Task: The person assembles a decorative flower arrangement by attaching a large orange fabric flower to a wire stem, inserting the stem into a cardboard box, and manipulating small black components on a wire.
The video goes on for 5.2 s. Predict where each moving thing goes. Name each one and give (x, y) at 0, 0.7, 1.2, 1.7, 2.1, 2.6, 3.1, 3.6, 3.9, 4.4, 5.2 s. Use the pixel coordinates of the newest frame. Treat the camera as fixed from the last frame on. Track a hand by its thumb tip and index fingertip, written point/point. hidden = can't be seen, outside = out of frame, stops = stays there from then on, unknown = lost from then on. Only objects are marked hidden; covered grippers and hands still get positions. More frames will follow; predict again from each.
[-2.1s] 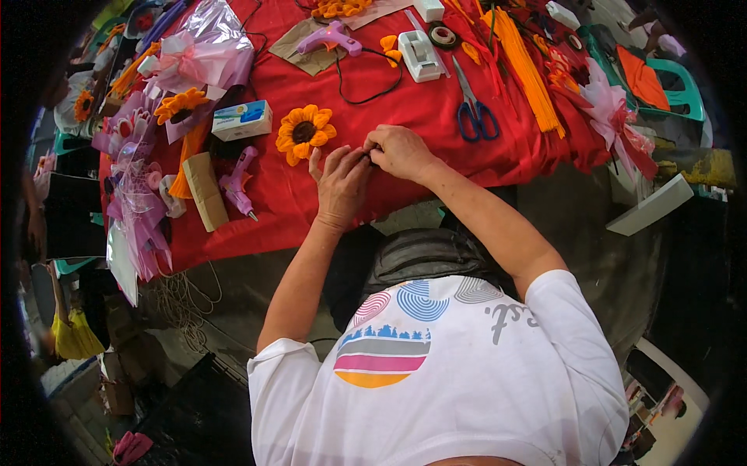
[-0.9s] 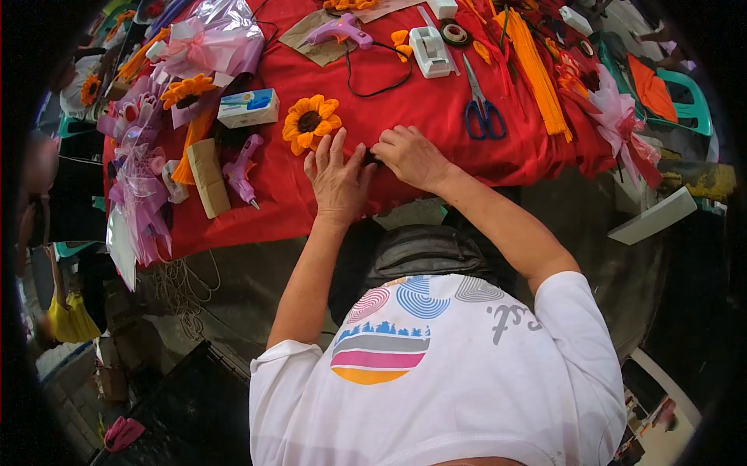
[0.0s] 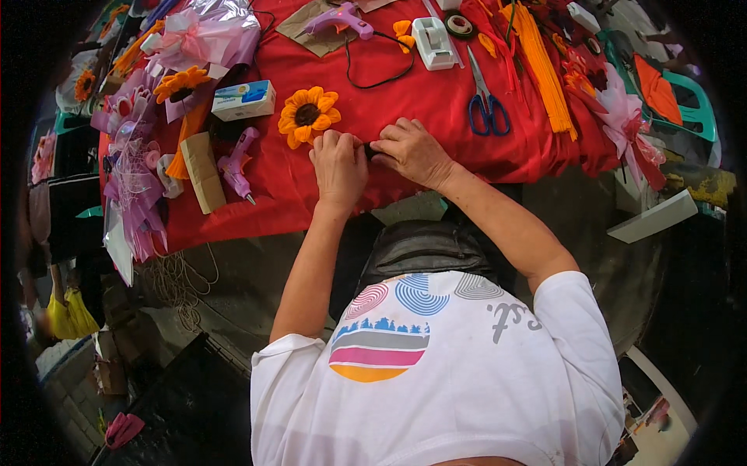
small dark brown pipe-cleaner coil: (369, 150) (368, 152) (368, 152) (368, 153) (371, 164) (377, 170) (379, 177) (389, 182) (395, 187) stops
left hand: (361, 148)/(357, 145) (357, 152)/(355, 147) (363, 165)/(363, 149) (364, 157)/(359, 148) (366, 176)/(367, 170) (369, 176)/(372, 178) (371, 180)/(371, 180) (380, 178)/(379, 176) (388, 183)/(387, 181) (380, 174)/(382, 168) (394, 187)/(395, 187)
right hand: (379, 162)/(375, 147) (379, 162)/(377, 148) (377, 162)/(377, 150) (379, 162)/(378, 151) (381, 173)/(380, 159) (384, 182)/(382, 168) (388, 188)/(384, 173) (395, 171)/(391, 168) (398, 176)/(393, 174) (401, 180)/(402, 185) (404, 174)/(405, 181)

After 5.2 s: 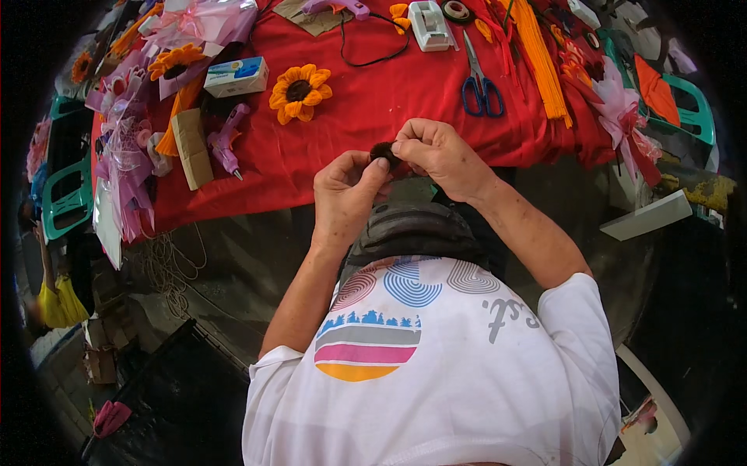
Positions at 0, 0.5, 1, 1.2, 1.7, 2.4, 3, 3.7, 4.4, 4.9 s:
small dark brown pipe-cleaner coil: (384, 155) (382, 162) (384, 161) (383, 155) (388, 160) (377, 169) (377, 172) (397, 167) (405, 183) (391, 167)
left hand: (381, 160)/(383, 161) (366, 151)/(372, 152) (372, 151)/(378, 154) (378, 162)/(382, 163) (389, 172)/(387, 167) (368, 155)/(371, 165) (382, 171)/(381, 176) (398, 174)/(399, 177) (403, 183)/(404, 179) (401, 175)/(391, 153)
right hand: (393, 147)/(394, 154) (389, 150)/(390, 157) (393, 147)/(393, 156) (395, 142)/(395, 151) (400, 148)/(403, 155) (381, 155)/(386, 163) (382, 164)/(386, 168) (410, 165)/(411, 173) (414, 179)/(424, 186) (410, 162)/(411, 170)

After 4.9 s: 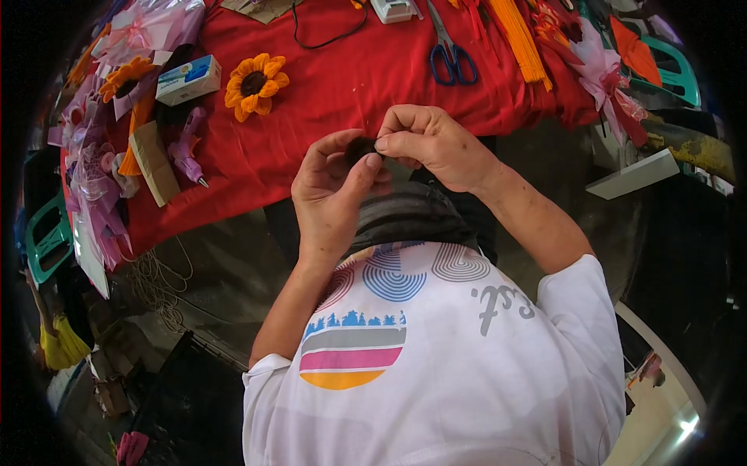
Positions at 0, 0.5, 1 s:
left hand: (374, 158)/(360, 136) (364, 156)/(359, 136) (357, 153)/(350, 130)
right hand: (383, 142)/(384, 152) (377, 152)/(380, 155) (374, 159)/(377, 160)

